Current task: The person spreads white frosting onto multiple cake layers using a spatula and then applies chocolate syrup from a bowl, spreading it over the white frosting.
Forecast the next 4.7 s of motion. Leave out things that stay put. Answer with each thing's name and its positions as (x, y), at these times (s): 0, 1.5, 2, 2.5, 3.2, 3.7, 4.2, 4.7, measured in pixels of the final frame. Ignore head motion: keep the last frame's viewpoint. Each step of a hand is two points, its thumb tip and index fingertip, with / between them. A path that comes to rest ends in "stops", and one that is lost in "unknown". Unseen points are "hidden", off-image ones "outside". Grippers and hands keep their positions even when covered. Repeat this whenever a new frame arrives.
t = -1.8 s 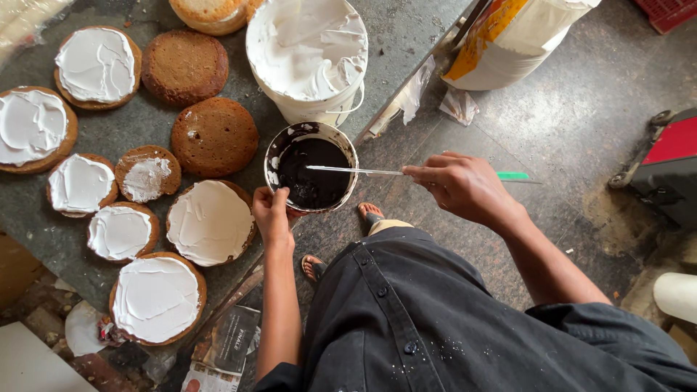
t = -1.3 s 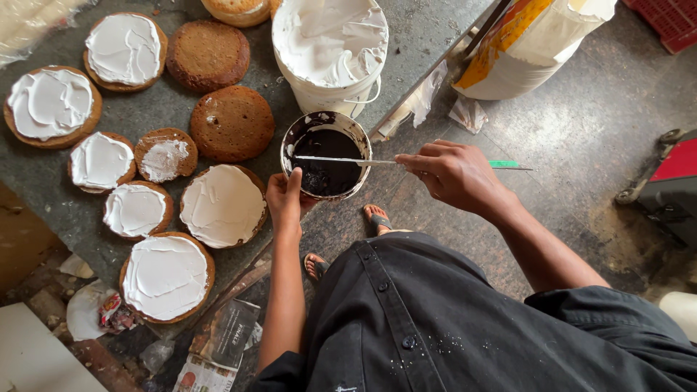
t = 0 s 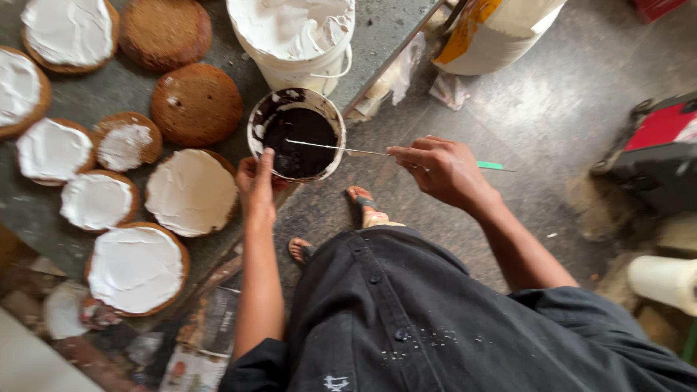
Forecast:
small tub of chocolate syrup: (296, 136) (295, 182) (225, 229) (149, 324) (109, 334) (81, 334) outside outside
metal spatula bunched with green-handled knife: (394, 155) (364, 194) (312, 198) (238, 199) (265, 190) (261, 198) (259, 211) (262, 212)
left hand: (267, 152)/(266, 161) (264, 211)/(253, 220) (200, 273)/(191, 284) (134, 377)/(125, 386) (96, 391)/outside outside outside outside
right hand: (405, 164)/(390, 153) (380, 191)/(377, 190) (333, 200)/(327, 192) (271, 206)/(256, 190) (297, 197)/(284, 189) (285, 209)/(267, 195) (283, 239)/(267, 214) (276, 228)/(275, 214)

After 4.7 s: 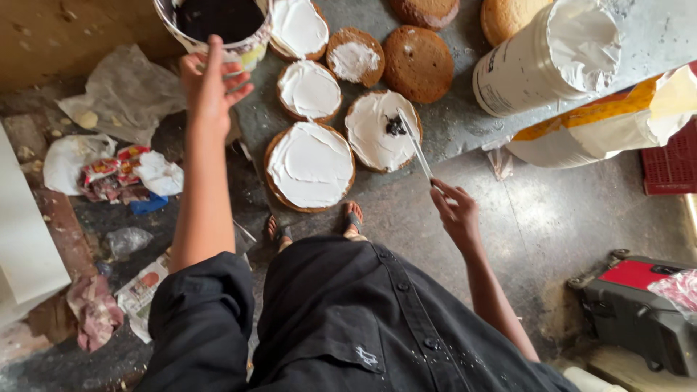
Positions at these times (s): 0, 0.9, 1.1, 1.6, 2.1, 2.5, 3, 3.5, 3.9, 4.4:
small tub of chocolate syrup: (216, 24) (240, 63) stops
metal spatula bunched with green-handled knife: (428, 174) (439, 154) (428, 174) (424, 163) (424, 147) (429, 141) (377, 183) (369, 182) (362, 172) (367, 183)
left hand: (216, 45)/(212, 59) (264, 194)/(257, 196) (263, 191)/(254, 192) (268, 182)/(260, 185) (267, 186)/(259, 191) (262, 185)/(255, 188) (260, 182)/(253, 183) (276, 180)/(268, 184) stops
right hand: (435, 194)/(435, 182) (444, 174)/(441, 161) (441, 188)/(439, 181) (433, 180)/(431, 170) (427, 166)/(428, 159) (438, 156)/(436, 145) (395, 194)/(391, 194) (382, 193)/(377, 184) (370, 187)/(368, 177) (381, 191)/(371, 183)

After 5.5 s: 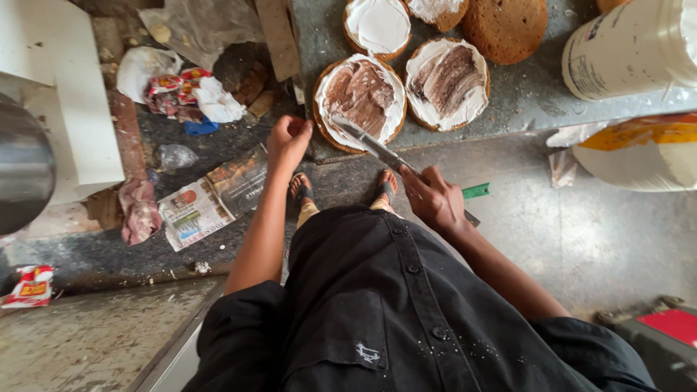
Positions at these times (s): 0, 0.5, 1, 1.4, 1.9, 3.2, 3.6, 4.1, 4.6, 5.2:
metal spatula bunched with green-handled knife: (399, 163) (408, 184) (411, 155) (398, 147) (416, 134) (474, 126) (462, 124) (477, 146) (447, 161) (477, 151)
left hand: (310, 122)/(302, 127) (359, 60)/(322, 8) (310, 120)/(235, 91) (302, 127)/(253, 94) (284, 126)/(268, 111) (331, 103)/(325, 92) (329, 105)/(323, 97) (336, 106)/(331, 97) (340, 102)/(335, 93) (319, 109)/(293, 83)
right hand: (411, 177)/(405, 166) (414, 200)/(409, 187) (410, 181)/(409, 163) (403, 167)/(402, 154) (416, 158)/(415, 145) (468, 144)/(467, 136) (459, 141)/(460, 133) (474, 169)/(475, 162) (451, 178)/(448, 169) (472, 172)/(477, 162)

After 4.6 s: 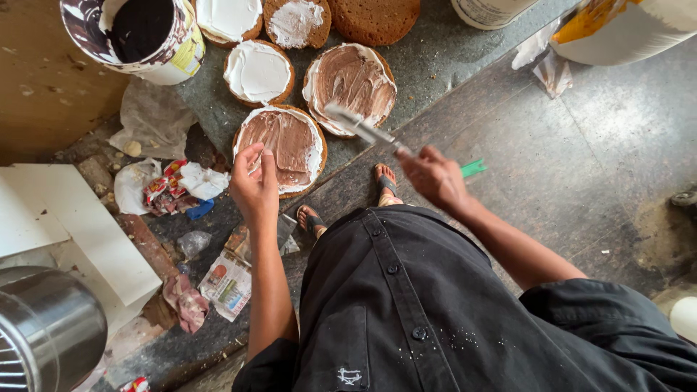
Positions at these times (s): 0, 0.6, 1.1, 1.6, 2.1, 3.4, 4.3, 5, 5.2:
small tub of chocolate syrup: (136, 33) (136, 33) (136, 33) (136, 33) (136, 33) (136, 33) (137, 57) (157, 91) (173, 98)
metal spatula bunched with green-handled knife: (396, 147) (416, 126) (431, 141) (410, 75) (306, 88) (286, 106) (308, 61) (248, 122) (262, 131)
left hand: (267, 153)/(261, 146) (255, 166)/(223, 156) (264, 173)/(227, 166) (336, 152)/(326, 137) (350, 158)/(367, 160) (282, 177)/(280, 175) (141, 100)/(113, 101) (153, 119)/(141, 108) (161, 124)/(150, 111)
right hand: (407, 161)/(402, 154) (421, 147)/(421, 137) (442, 155)/(440, 150) (404, 89)/(411, 54) (319, 104)/(310, 101) (283, 110)/(287, 98) (322, 80)/(315, 68) (238, 121)/(241, 122) (268, 133)/(275, 147)

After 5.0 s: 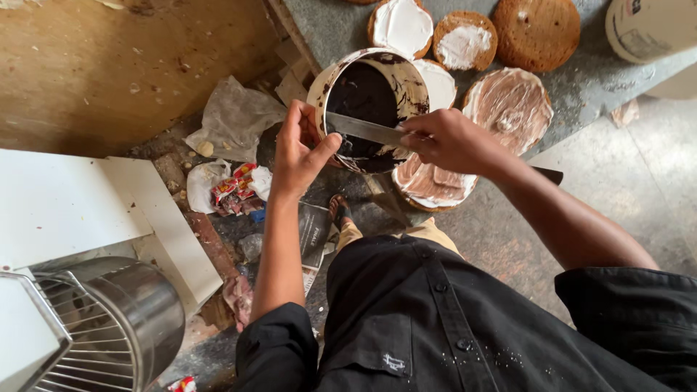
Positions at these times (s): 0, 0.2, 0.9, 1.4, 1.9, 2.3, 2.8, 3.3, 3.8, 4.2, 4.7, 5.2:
small tub of chocolate syrup: (367, 110) (367, 116) (355, 100) (332, 44) (327, 32) (327, 32) (327, 32) (327, 32) (328, 34) (332, 43) (364, 68) (351, 68)
metal spatula bunched with green-handled knife: (414, 139) (424, 148) (478, 127) (494, 126) (479, 141) (476, 113) (468, 118) (458, 130) (479, 123) (489, 118) (416, 121) (419, 111)
left hand: (338, 135)/(320, 122) (336, 138)/(321, 124) (328, 128)/(306, 121) (315, 73)/(295, 75) (335, 100)/(334, 107) (374, 126)/(365, 119) (373, 127)/(365, 121) (324, 76)/(314, 95) (325, 68)/(305, 77) (324, 87)/(301, 82) (355, 114)/(333, 97) (340, 109)/(318, 101)
right hand: (407, 139)/(403, 139) (434, 152)/(434, 164) (486, 138)/(480, 132) (490, 142)/(487, 136) (490, 149)/(486, 148) (481, 123)/(478, 124) (474, 130)/(472, 128) (468, 138)/(462, 137) (478, 135)/(476, 133) (491, 143)/(495, 135) (414, 107)/(402, 113) (425, 113)/(423, 124)

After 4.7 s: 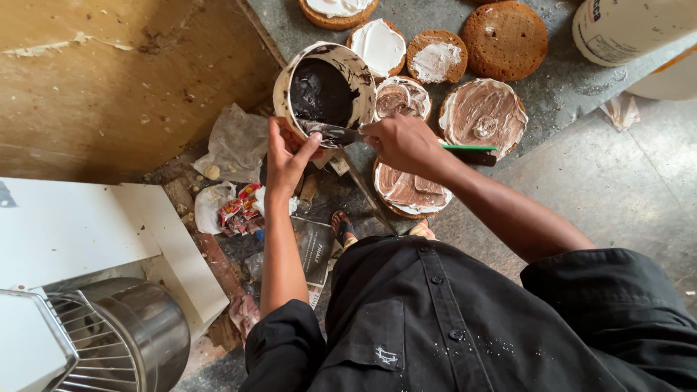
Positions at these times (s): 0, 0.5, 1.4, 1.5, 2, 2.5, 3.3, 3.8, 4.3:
small tub of chocolate syrup: (325, 95) (316, 94) (301, 103) (302, 101) (307, 97) (454, 53) (305, 112) (302, 98) (295, 73)
metal spatula bunched with green-handled knife: (381, 139) (381, 131) (416, 83) (410, 97) (430, 111) (466, 163) (445, 71) (434, 94) (437, 97)
left hand: (319, 136)/(300, 122) (308, 132)/(290, 125) (296, 138)/(283, 143) (296, 137)/(282, 141) (294, 131)/(276, 126) (397, 82)/(397, 48) (288, 131)/(271, 142) (289, 129)/(275, 134) (282, 103)/(274, 111)
right hand: (377, 127)/(369, 133) (385, 132)/(387, 143) (430, 98)/(421, 93) (428, 107)/(419, 101) (433, 129)/(432, 121) (465, 136)/(454, 124) (459, 97)/(446, 91) (440, 112)/(441, 102) (444, 119)/(441, 114)

